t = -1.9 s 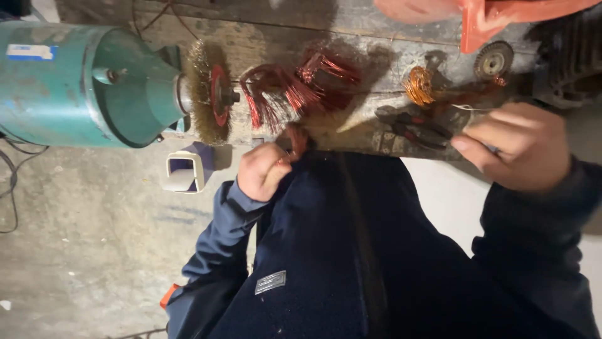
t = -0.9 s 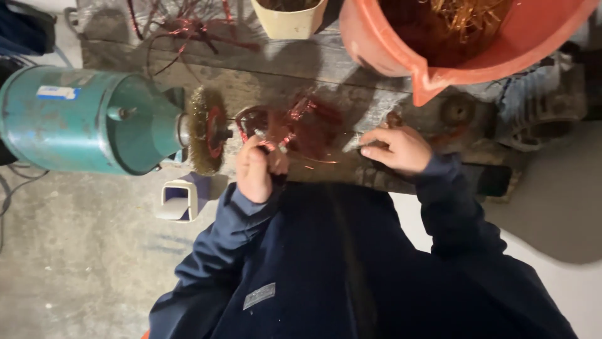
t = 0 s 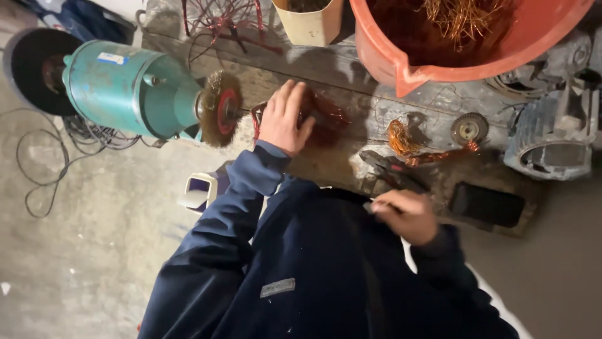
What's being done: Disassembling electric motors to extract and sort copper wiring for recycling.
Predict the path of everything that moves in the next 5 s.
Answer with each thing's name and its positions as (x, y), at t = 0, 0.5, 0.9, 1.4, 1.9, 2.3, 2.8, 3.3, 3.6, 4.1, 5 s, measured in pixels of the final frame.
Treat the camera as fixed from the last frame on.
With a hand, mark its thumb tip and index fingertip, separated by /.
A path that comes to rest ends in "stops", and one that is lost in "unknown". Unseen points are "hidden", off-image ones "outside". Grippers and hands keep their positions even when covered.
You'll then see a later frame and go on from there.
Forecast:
white binding string: (373, 202) (336, 227) (315, 241) (295, 254) (280, 244) (263, 165) (293, 172) (267, 179) (251, 183) (228, 189) (228, 189)
left hand: (312, 123)/(300, 85) (325, 202)/(333, 176) (319, 226)/(323, 214) (320, 237)/(330, 235) (329, 258)/(327, 239) (319, 276)/(322, 270) (336, 321)/(335, 315) (315, 295)/(318, 289) (315, 292)/(315, 293) (309, 287)/(312, 289) (314, 286)/(317, 289)
right hand: (376, 206)/(378, 201) (327, 196)/(334, 194) (321, 225)/(315, 222) (332, 252)/(327, 242) (333, 242)/(330, 237) (354, 175)/(355, 172) (320, 183)/(317, 180) (329, 202)/(327, 203) (349, 220)/(348, 220) (304, 201)/(308, 200) (280, 207)/(276, 204)

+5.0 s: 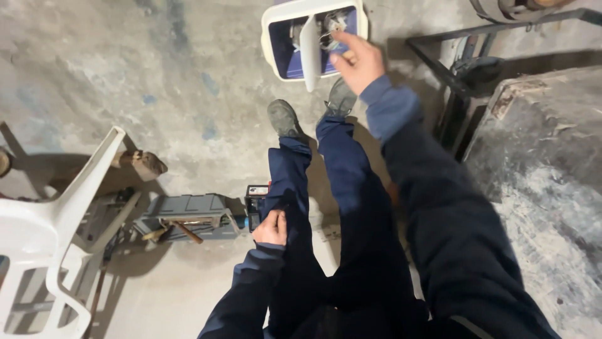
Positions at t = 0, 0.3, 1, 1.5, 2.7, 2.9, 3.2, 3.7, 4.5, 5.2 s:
left hand: (281, 213)/(281, 214) (280, 210)/(280, 209) (287, 206)/(287, 204) (328, 233)/(325, 229) unknown
right hand: (339, 51)/(339, 33) (366, 82)/(368, 73) (308, 185)/(304, 173) (358, 294)/(358, 283) unknown

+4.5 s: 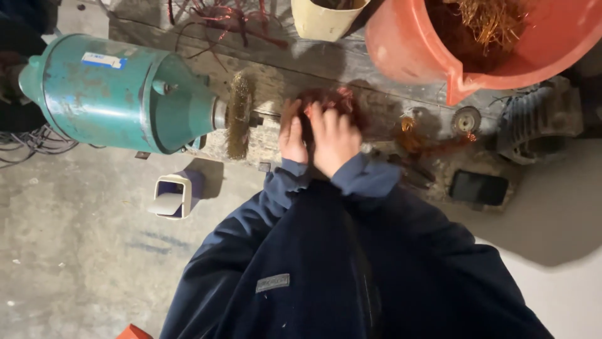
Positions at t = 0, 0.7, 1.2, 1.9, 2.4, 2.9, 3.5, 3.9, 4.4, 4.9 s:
thick red copper wire bundle: (337, 106) (308, 121) (325, 115) (343, 110) (342, 113) (359, 107) (360, 97) (360, 105) (345, 95) (361, 108)
small orange copper coil: (409, 134) (409, 134) (409, 134) (409, 134) (409, 134) (409, 134) (409, 134) (484, 86) (418, 73) (387, 100)
twisted copper wire strand: (448, 147) (448, 147) (448, 147) (448, 147) (448, 147) (448, 147) (448, 147) (448, 147) (448, 147) (485, 113)
left hand: (299, 119)/(302, 104) (293, 117)/(294, 100) (300, 144)/(301, 119) (339, 123)/(337, 91) (332, 127)/(311, 100) (346, 109)/(327, 89) (351, 100)/(319, 83) (353, 103)/(329, 84) (336, 108)/(325, 90) (343, 111)/(327, 95)
right hand: (327, 133)/(323, 100) (299, 130)/(303, 95) (332, 131)/(340, 93) (343, 127)/(350, 95) (363, 116)/(384, 82) (363, 115)/(378, 81) (373, 126)/(389, 85) (417, 115)/(426, 87) (359, 110)/(363, 78) (508, 107)/(511, 90)

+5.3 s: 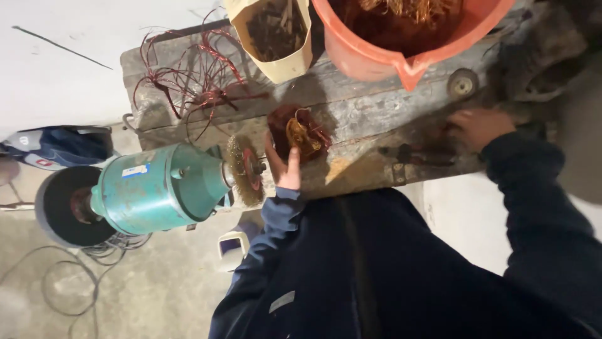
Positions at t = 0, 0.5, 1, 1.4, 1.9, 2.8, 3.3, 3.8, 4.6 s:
thick red copper wire bundle: (300, 133) (286, 136) (283, 150) (280, 153) (227, 69) stops
twisted copper wire strand: (451, 127) (293, 139) hidden hidden hidden hidden hidden hidden hidden
orange plastic bucket: (409, 26) (409, 26) (409, 26) (409, 26) (409, 26) (409, 26) outside outside (338, 11)
tangle of golden copper wire: (406, 11) (406, 11) (406, 11) (406, 11) outside outside outside (344, 1) (325, 29)
left hand: (294, 148)/(267, 132) (288, 150)/(265, 135) (295, 155)/(270, 139) (288, 171)/(263, 154) (275, 90)/(260, 65) outside (338, 49)/(340, 17) (346, 50)/(345, 19) (324, 52)/(325, 39)
right hand: (448, 133)/(448, 118) (294, 147)/(300, 138) (284, 155)/(281, 128) (300, 168)/(293, 149) (312, 41)/outside (331, 38)/(313, 32) (358, 36)/(330, 27) (329, 30)/(318, 18) (349, 64)/(345, 67)

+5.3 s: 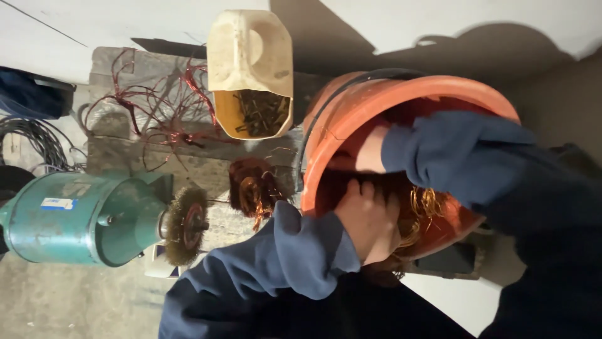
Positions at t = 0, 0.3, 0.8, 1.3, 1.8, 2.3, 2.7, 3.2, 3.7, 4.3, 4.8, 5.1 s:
orange plastic bucket: (406, 169) (393, 182) (389, 180) (396, 182) (399, 193) (364, 203) (328, 164) (259, 285) stops
tangle of golden copper wire: (414, 215) (405, 228) (408, 231) (415, 221) (412, 224) (365, 224) (333, 180) (338, 106) (338, 106) hidden hidden hidden
copper winding ring laced with white string: hidden hidden hidden hidden hidden (389, 201) (371, 219) (343, 217) (215, 324) outside outside (220, 336)
left hand: (392, 233)/(384, 206) (384, 222)/(384, 211) (402, 271)/(399, 191) (396, 298)/(394, 208) (399, 283)/(397, 202) (357, 266)/(364, 197) (337, 198)/(344, 162) (290, 223)/(309, 187) outside/(208, 316) outside outside/(223, 307) outside/(215, 298)
right hand: (341, 161)/(336, 149) (394, 184)/(385, 175) (407, 204)/(402, 193) (367, 171)/(369, 163) (360, 160)/(364, 147) (422, 216)/(421, 203) (407, 224)/(407, 230) (356, 227)/(368, 216) outside/(226, 296) outside/(232, 338) outside outside/(226, 301)

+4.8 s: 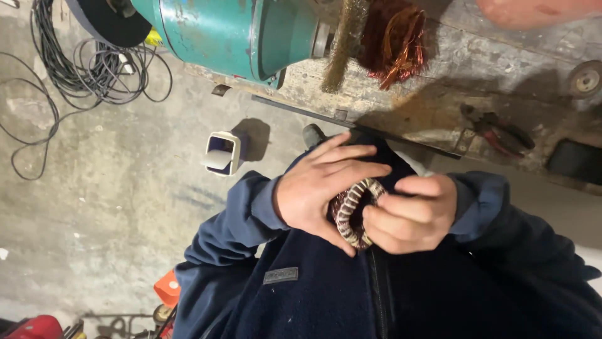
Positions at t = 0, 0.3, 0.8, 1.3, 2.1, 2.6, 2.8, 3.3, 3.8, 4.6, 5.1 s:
copper winding ring laced with white string: (359, 213) (356, 206) (364, 193) (366, 196) (372, 192) (362, 198) (364, 202) (388, 199) (386, 200) (370, 208) (380, 214)
left hand: (348, 254)/(380, 168) (357, 235)/(363, 164) (360, 214)/(356, 151) (359, 209)/(356, 137) (351, 192)/(364, 192) (351, 209)/(355, 206) (354, 212)/(355, 212) (375, 233)/(371, 195) (381, 231)/(372, 145) (362, 240)/(381, 166) (364, 235)/(377, 175)
right hand: (380, 222)/(370, 225) (391, 252)/(381, 165) (361, 242)/(364, 143) (353, 228)/(352, 157) (362, 238)/(360, 156) (355, 232)/(348, 169) (358, 237)/(350, 176) (391, 246)/(368, 165) (394, 252)/(373, 170) (394, 226)/(391, 217) (412, 217)/(409, 191)

